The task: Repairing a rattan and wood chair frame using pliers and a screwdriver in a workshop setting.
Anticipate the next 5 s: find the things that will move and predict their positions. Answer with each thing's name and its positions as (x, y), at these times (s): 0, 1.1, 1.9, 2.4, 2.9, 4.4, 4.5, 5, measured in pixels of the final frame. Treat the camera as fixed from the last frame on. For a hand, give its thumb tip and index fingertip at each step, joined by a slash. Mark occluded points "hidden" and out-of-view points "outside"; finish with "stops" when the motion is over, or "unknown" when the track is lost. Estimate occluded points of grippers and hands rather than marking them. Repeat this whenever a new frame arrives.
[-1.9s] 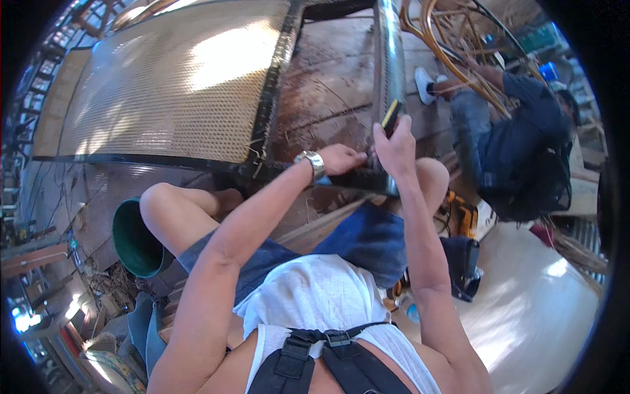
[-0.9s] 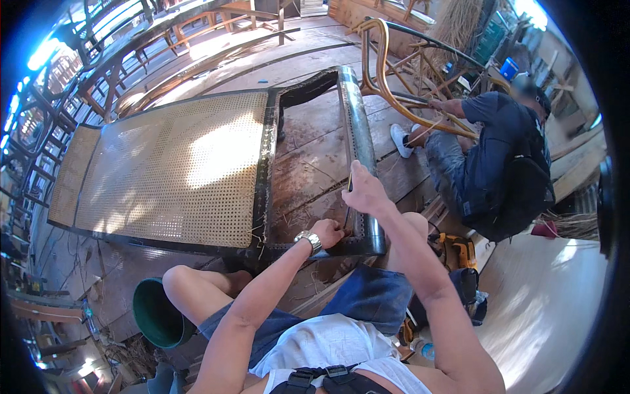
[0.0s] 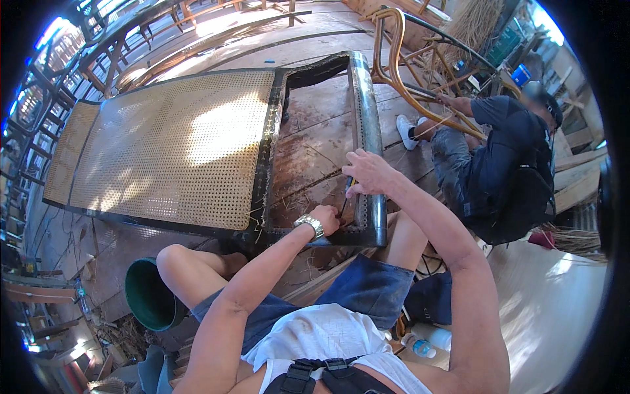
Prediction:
yellow and black screwdriver: (349, 183) (370, 144) (382, 135) (339, 111) (331, 115) (329, 117) (329, 117) (327, 127)
left hand: (337, 221)/(333, 220) (340, 228)/(326, 228) (312, 227)/(307, 228) (319, 218)/(308, 228) (316, 219)/(308, 226) (310, 218)/(302, 226) (310, 218)/(302, 226) (312, 215)/(303, 221)
right hand: (350, 197)/(349, 174) (366, 147)/(371, 144) (382, 139)/(384, 134) (343, 115)/(342, 105) (335, 116)/(335, 110) (332, 121)/(333, 114) (332, 120)/(333, 114) (332, 131)/(333, 120)

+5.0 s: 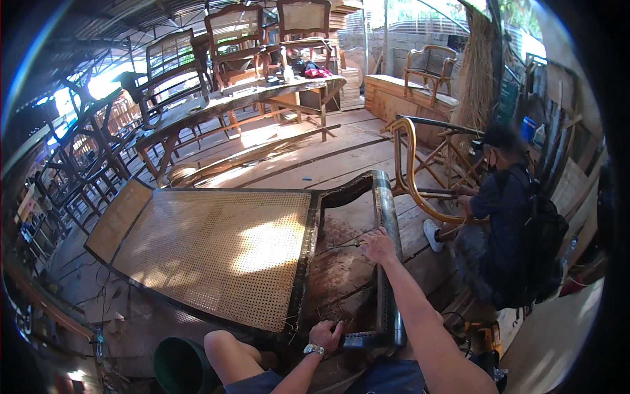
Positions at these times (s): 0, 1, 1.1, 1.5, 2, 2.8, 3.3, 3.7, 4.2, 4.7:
dark wooden chair frame with woven rattan panel: (264, 256) (264, 252) (262, 252) (263, 255) (269, 257) (269, 258) (273, 260) (272, 262) (271, 263) (279, 264)
left hand: (342, 323)/(334, 328) (369, 334)/(360, 332) (366, 334)/(357, 330) (362, 332)/(349, 336) (359, 333)/(349, 335) (335, 333)/(324, 339) (346, 327)/(336, 337) (340, 330)/(334, 330) (310, 278)/(300, 272) (303, 273)/(298, 274)

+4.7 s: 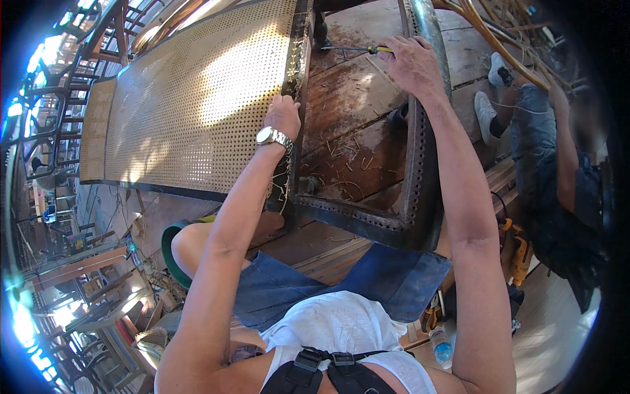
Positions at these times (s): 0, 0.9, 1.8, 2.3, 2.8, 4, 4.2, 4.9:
yellow and black screwdriver: (372, 49) (380, 47) (378, 48) (381, 50) (377, 49) (384, 60) (378, 60) (377, 59)
dark wooden chair frame with woven rattan panel: (256, 98) (245, 113) (243, 111) (242, 105) (237, 93) (214, 123) (212, 118) (209, 128)
left hand: (298, 103)/(291, 105) (313, 179)/(301, 165) (336, 159)/(326, 136) (309, 112)/(282, 95) (291, 79)/(284, 81) (315, 225)/(313, 203) (315, 236)/(314, 214) (289, 196)/(282, 178)
right hand: (384, 51)/(385, 43) (389, 50)/(389, 41) (387, 52)/(387, 42) (387, 51)/(387, 41) (395, 55)/(396, 46) (392, 64)/(390, 51) (389, 63)/(391, 53) (370, 71)/(374, 65)

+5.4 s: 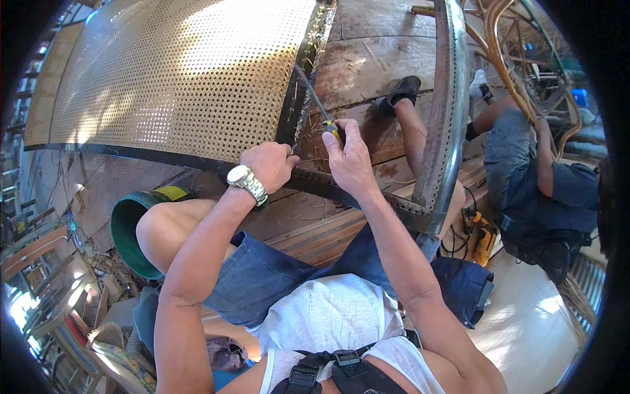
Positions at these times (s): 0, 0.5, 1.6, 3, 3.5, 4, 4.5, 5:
yellow and black screwdriver: (329, 126) (343, 146) (412, 170) (411, 269) hidden hidden hidden hidden
dark wooden chair frame with woven rattan panel: (251, 71) (268, 76) (280, 91) (280, 91) (280, 91) (280, 91) (250, 75) (249, 78)
left hand: (299, 161)/(282, 162) (315, 128)/(292, 117) (286, 157)/(276, 154) (271, 139)/(262, 135) (257, 151)/(253, 143) (258, 139)/(249, 145) (147, 131)/(149, 148) (153, 135)/(140, 164)
right hand: (329, 132)/(336, 127) (342, 153)/(350, 147) (407, 179)/(415, 163) (414, 276)/(414, 277) (393, 289)/(399, 287) (412, 284)/(414, 278) (326, 87)/(320, 94) (302, 108)/(290, 113)

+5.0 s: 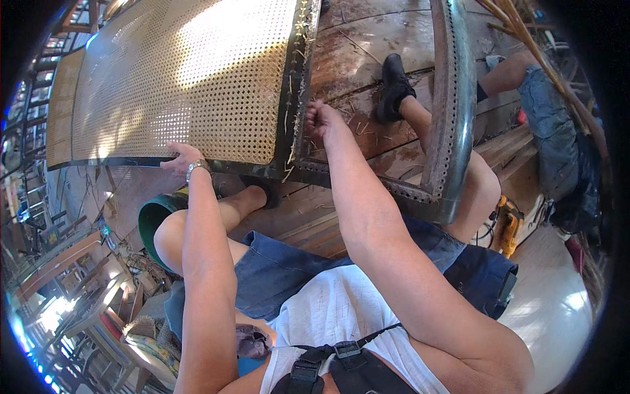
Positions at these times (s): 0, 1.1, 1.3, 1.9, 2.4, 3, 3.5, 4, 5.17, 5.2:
dark wooden chair frame with woven rattan panel: (248, 77) (229, 90) (229, 89) (225, 93) (264, 85) (237, 64) (230, 63) (239, 68) (232, 69) (234, 60)
left hand: (170, 140)/(162, 167) (168, 144)/(176, 167) (168, 144)/(176, 166) (168, 145)/(176, 169) (188, 129)/(194, 141) (208, 117)/(210, 127) (168, 142)/(176, 153) (162, 150)/(179, 163) (165, 142)/(176, 157) (165, 143)/(173, 158)
right hand: (314, 96)/(304, 102) (317, 137)/(311, 134) (316, 128)/(314, 130) (310, 117)/(311, 118) (316, 103)/(317, 105) (470, 280)/(468, 280) (402, 288)/(407, 286) (456, 289)/(459, 284) (469, 283)/(466, 279) (464, 286)/(463, 282)

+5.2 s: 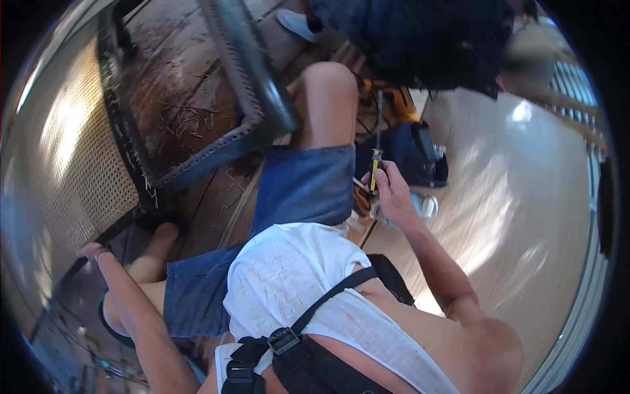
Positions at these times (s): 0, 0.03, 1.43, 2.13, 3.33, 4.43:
yellow and black screwdriver: (376, 160) (377, 165) (371, 184) (251, 82) hidden (210, 105)
dark wooden chair frame with woven rattan panel: (84, 153) (80, 145) (79, 138) (97, 148) (114, 156) (128, 177)
left hand: (77, 249)/(94, 256) (78, 249)/(92, 258) (145, 113)/(150, 130) (75, 269)/(95, 265) (76, 269)/(96, 266) (76, 273)/(83, 266)
right hand: (377, 170)/(373, 169) (377, 177)/(376, 175) (368, 193)/(368, 188) (279, 29)/(268, 34) (133, 180)/(143, 160) (216, 117)/(217, 112)

